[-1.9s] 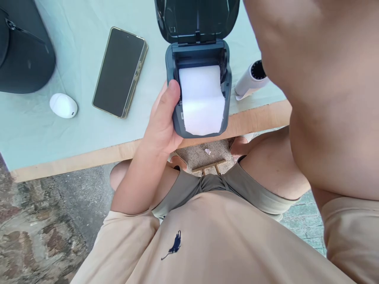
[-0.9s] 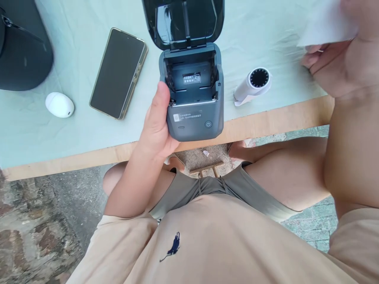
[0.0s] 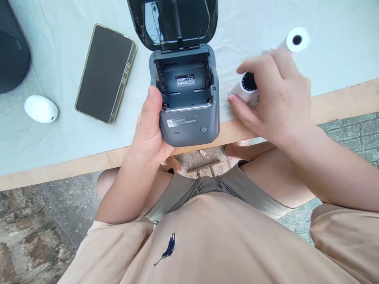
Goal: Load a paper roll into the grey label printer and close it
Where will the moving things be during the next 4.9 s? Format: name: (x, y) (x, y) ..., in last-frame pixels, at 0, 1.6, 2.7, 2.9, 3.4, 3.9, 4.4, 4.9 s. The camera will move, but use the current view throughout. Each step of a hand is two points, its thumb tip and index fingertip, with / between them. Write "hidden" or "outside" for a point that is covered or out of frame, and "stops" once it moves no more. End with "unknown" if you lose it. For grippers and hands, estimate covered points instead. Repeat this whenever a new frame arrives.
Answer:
grey label printer: (185, 95) (193, 103) (194, 105) (194, 103) (189, 104) (196, 102) (199, 108) (187, 101)
thin white paper roll with wide black core: (245, 88) (193, 106) (196, 133) (197, 137) (192, 137) (195, 96) (203, 108) (254, 66)
left hand: (155, 66)/(199, 72) (194, 128)/(180, 82) unknown

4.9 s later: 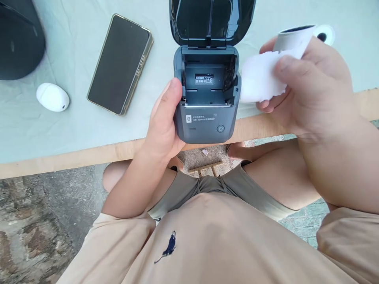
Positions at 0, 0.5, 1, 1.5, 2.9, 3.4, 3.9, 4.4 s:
grey label printer: (206, 93) (208, 91) (208, 91) (213, 93) (220, 95) (219, 102) (217, 104) (218, 101)
thick white paper roll: (321, 37) (321, 37) (307, 48) (260, 61) (225, 97) (220, 134) (220, 138) (222, 135)
thin white paper roll with wide black core: (290, 54) (256, 84) stops
left hand: (169, 70)/(208, 77) (179, 64)/(218, 71) (189, 66)/(217, 69) (192, 74)/(203, 73) (220, 137)/(201, 59) (203, 103)/(195, 67) (209, 92)/(208, 76) (180, 78)/(212, 68)
right hand: (265, 67)/(258, 67) (238, 107)/(244, 70) (281, 66)/(297, 23) (263, 63)/(236, 50) (260, 73)/(244, 71) (234, 116)/(224, 85) (226, 120)/(217, 82) (234, 115)/(220, 72)

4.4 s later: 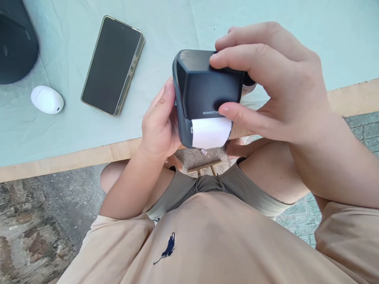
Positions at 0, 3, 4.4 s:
grey label printer: (207, 98) (211, 116) (210, 113)
thick white paper roll: (211, 131) (298, 39) (298, 39)
smartphone in clear case: (113, 65) (113, 65) (147, 99)
right hand: (223, 111)/(207, 69) (212, 135)/(198, 114) (222, 126)/(195, 109)

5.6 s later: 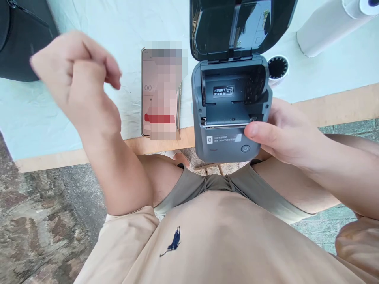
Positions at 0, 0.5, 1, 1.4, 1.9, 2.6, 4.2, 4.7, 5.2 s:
grey label printer: (231, 107) (231, 107) (230, 107) (226, 108) (189, 95) (203, 94) (206, 98) (214, 97) (214, 97)
thin white paper roll with wide black core: (277, 70) (277, 70) (277, 70) (277, 70) (277, 70) (301, 29) (212, 93) (219, 97) hidden
smartphone in clear case: (161, 93) (165, 92) (118, 66) stops
left hand: (110, 81)/(122, 73) (188, 103)/(155, 33) (154, 84)/outside (195, 55)/(226, 70) (145, 40)/(198, 40) (176, 56)/(193, 52) (211, 115)/(192, 40) (221, 114)/(199, 32) unknown
right hand: (245, 128)/(214, 102) (244, 126)/(212, 104) (241, 129)/(217, 109) (233, 122)/(208, 110) unknown

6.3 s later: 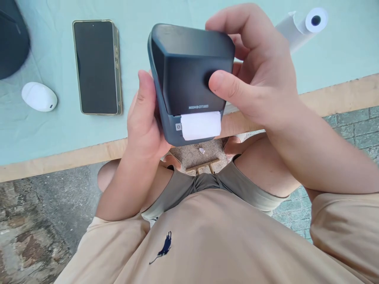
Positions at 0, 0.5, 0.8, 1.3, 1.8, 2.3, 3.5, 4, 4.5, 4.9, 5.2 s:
grey label printer: (192, 85) (194, 82) (195, 83) (202, 88) (202, 92) (194, 89) (191, 87) (192, 87) (194, 91) (194, 92) (191, 91)
thick white paper roll: (301, 30) (301, 30) (301, 30) (301, 30) (301, 30) hidden hidden hidden (220, 69) (200, 83) (194, 89)
thin white paper roll with wide black core: (201, 125) (202, 114) (199, 114) (207, 79) (204, 86) hidden (237, 80) stops
left hand: (133, 34)/(184, 28) (154, 59)/(187, 61) (159, 66)/(182, 66) (175, 58)/(195, 65) (184, 73)/(201, 70) (164, 55)/(198, 64) (164, 44)/(201, 60) (162, 49)/(200, 62) (172, 62)/(193, 64) (175, 73)/(187, 70) (185, 88)/(174, 63)
right hand: (207, 76)/(204, 42) (209, 87)/(200, 38) (204, 107)/(204, 32) unknown

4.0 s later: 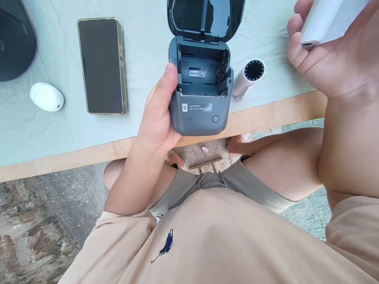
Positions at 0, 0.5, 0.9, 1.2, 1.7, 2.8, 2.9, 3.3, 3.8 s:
grey label printer: (200, 86) (202, 90) (201, 91) (199, 90) (205, 90) (212, 88) (211, 88) (206, 93) (206, 94)
thick white paper roll: hidden (229, 66) (205, 81) (199, 87) (212, 92) (217, 118) (217, 119) (211, 129) hidden
left hand: (170, 47)/(210, 60) (180, 60)/(202, 62) (182, 71)/(195, 68) (194, 87)/(182, 62) (203, 112)/(175, 49) (213, 127)/(194, 47) (213, 126)/(192, 47) (200, 96)/(193, 57) unknown

